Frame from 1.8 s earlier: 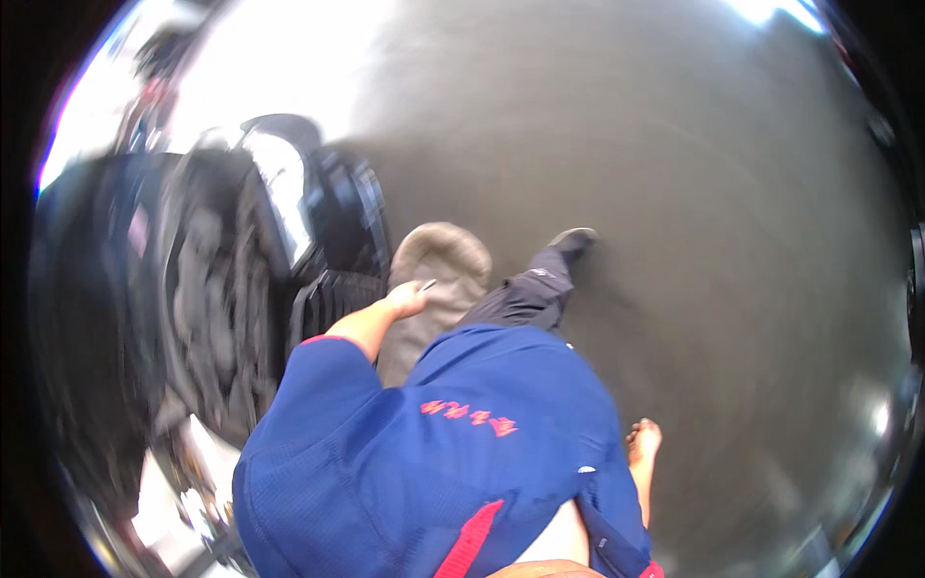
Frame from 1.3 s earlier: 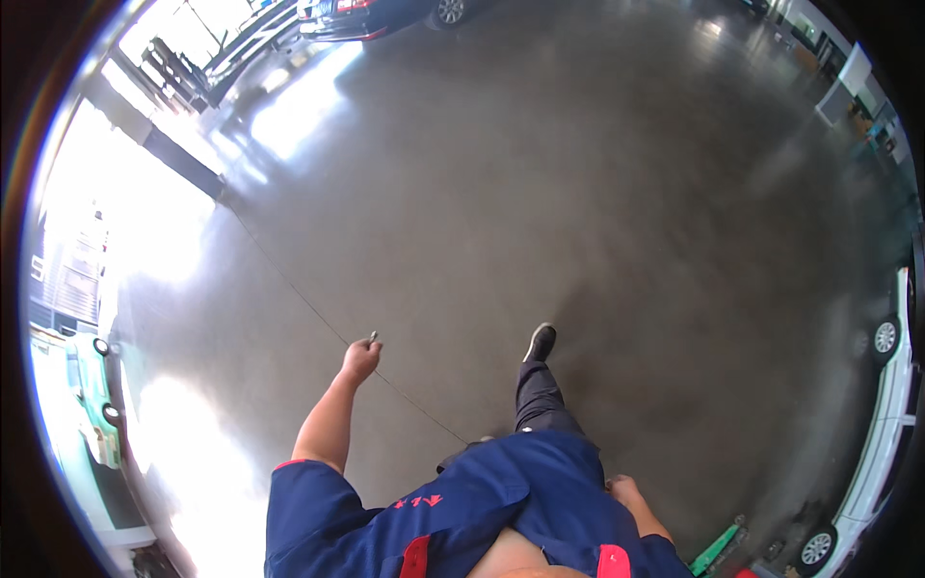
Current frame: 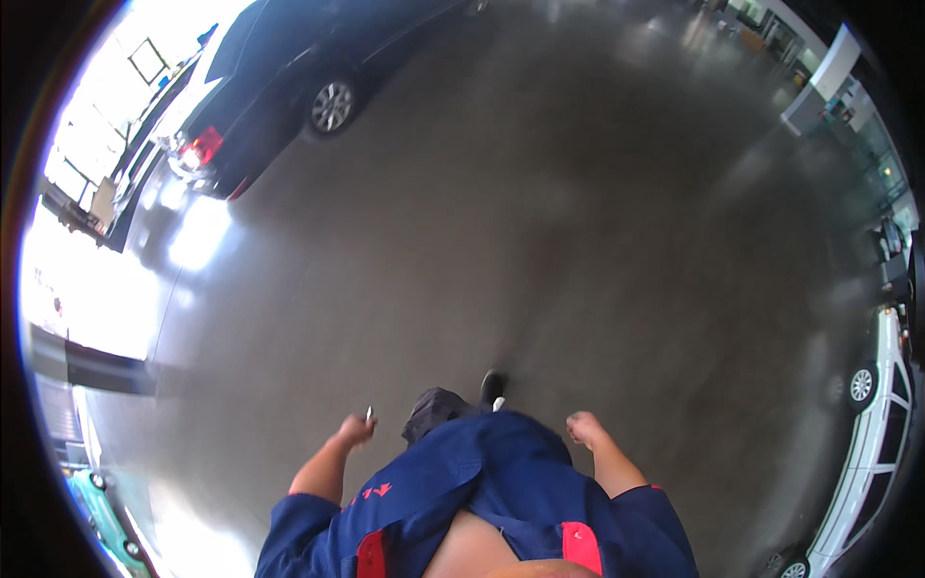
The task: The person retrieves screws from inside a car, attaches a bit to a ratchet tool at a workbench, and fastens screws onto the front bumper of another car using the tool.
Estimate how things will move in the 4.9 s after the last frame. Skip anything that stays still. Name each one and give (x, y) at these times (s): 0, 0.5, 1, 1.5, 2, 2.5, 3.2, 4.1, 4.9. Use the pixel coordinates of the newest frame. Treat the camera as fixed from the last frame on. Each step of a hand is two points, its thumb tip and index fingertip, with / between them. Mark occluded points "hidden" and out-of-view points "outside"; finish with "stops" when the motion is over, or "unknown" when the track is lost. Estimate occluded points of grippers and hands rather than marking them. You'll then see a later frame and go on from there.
small metal screw: (369, 413) (427, 236) (458, 96) (478, 72) (491, 10) (502, 16) outside outside outside
left hand: (376, 418)/(370, 429) (426, 245)/(415, 254) (459, 98)/(454, 106) (479, 71)/(474, 76) (493, 10)/(490, 14) (505, 15)/(502, 17) outside outside outside
right hand: (570, 423)/(570, 427) (606, 244)/(605, 245) (595, 138)/(597, 136) (586, 58)/(586, 57) (581, 47)/(582, 47) (570, 5)/(570, 6) outside outside outside

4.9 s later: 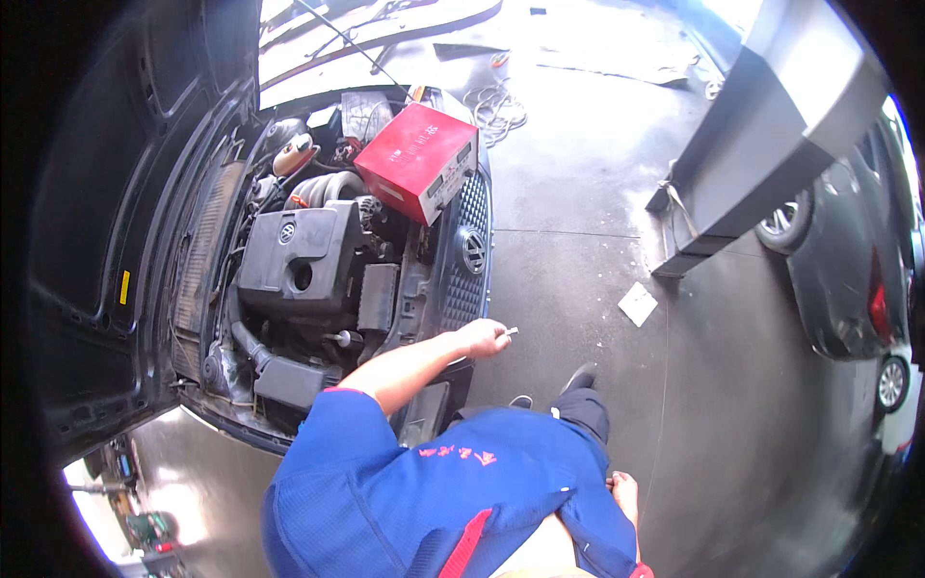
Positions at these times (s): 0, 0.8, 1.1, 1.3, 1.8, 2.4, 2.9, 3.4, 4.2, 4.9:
small metal screw: (512, 331) (541, 196) (536, 64) (551, 51) (582, 62) outside outside outside outside outside
left hand: (510, 342)/(502, 343) (545, 197)/(540, 206) (540, 64)/(537, 71) (552, 51)/(554, 57) (583, 59)/(580, 65) outside outside outside outside outside
right hand: (616, 473)/(613, 472) (670, 161)/(668, 164) (666, 116)/(664, 120) (670, 107)/(670, 111) (674, 47)/(674, 50) (675, 33)/(676, 35) (668, 2)/(668, 4) outside/(664, 0) outside outside

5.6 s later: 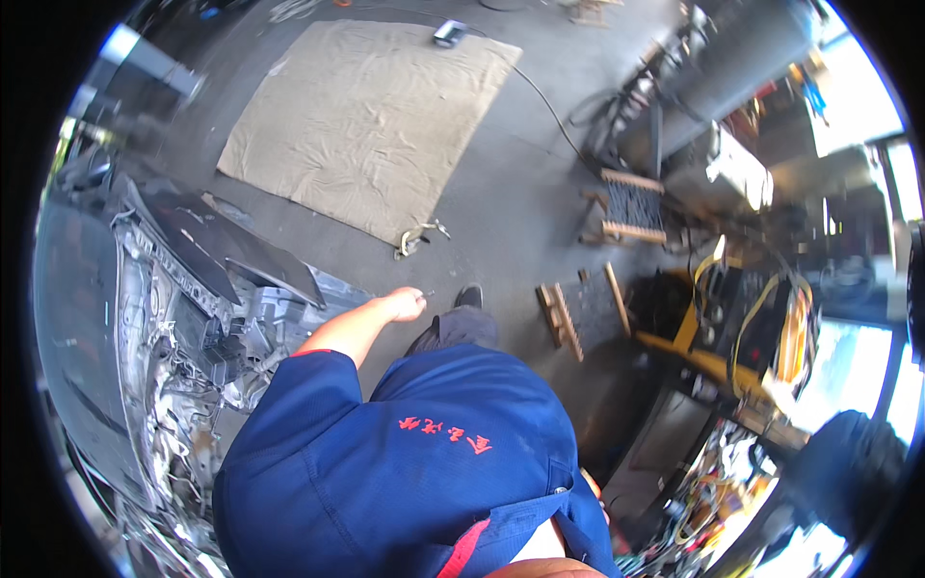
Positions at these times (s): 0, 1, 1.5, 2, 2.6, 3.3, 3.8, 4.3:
small metal screw: (428, 293) (291, 196) (226, 101) (223, 90) (177, 84) (172, 78) (165, 48) (154, 58)
metal ratchet tool: hidden (411, 26) (354, 24) (296, 1) (254, 9) (205, 13) (207, 24) (183, 21)
left hand: (418, 299)/(415, 303) (298, 194)/(304, 198) (228, 100)/(232, 105) (224, 88)/(228, 90) (180, 81)/(183, 82) (173, 76)/(176, 76) (165, 47)/(167, 48) (155, 57)/(156, 58)
right hand: (593, 491)/(592, 491) (409, 26)/(415, 28) (352, 22)/(358, 23) outside/(301, 1) (249, 11)/(258, 9) (202, 15)/(206, 14) (205, 24)/(209, 24) (182, 21)/(183, 22)

